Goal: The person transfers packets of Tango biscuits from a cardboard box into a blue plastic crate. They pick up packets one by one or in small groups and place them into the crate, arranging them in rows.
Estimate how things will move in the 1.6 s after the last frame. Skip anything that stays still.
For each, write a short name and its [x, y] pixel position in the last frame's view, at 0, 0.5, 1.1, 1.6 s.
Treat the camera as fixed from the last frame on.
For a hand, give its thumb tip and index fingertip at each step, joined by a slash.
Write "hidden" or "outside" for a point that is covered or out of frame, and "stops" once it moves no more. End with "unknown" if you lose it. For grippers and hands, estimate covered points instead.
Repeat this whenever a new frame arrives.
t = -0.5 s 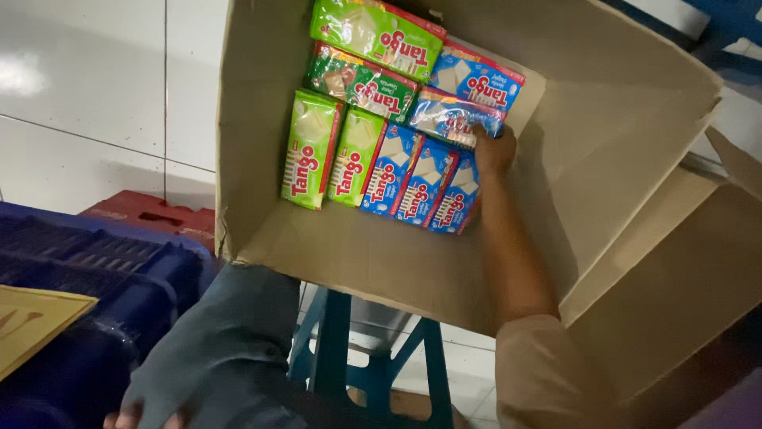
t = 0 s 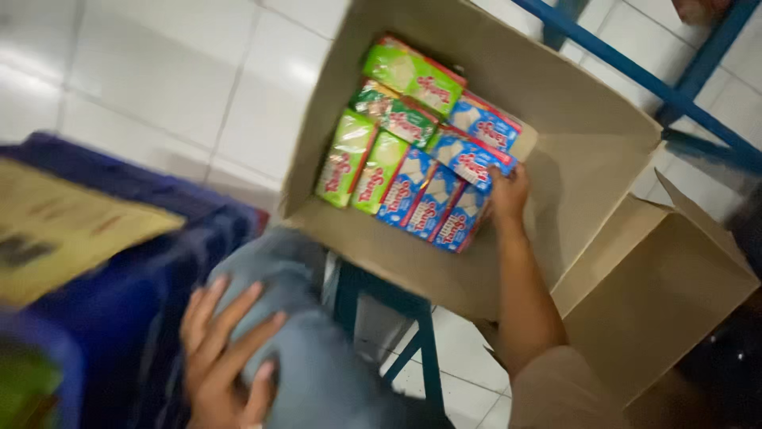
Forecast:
blue Tango biscuit packet: [472, 158] [374, 136] [120, 160] [131, 151]
left hand: [268, 365]/[284, 326] [218, 330]/[207, 307] [180, 303]/[131, 265] [181, 299]/[136, 260]
right hand: [492, 173]/[501, 166] [431, 190]/[461, 155] [180, 202]/[172, 181] [193, 197]/[185, 182]

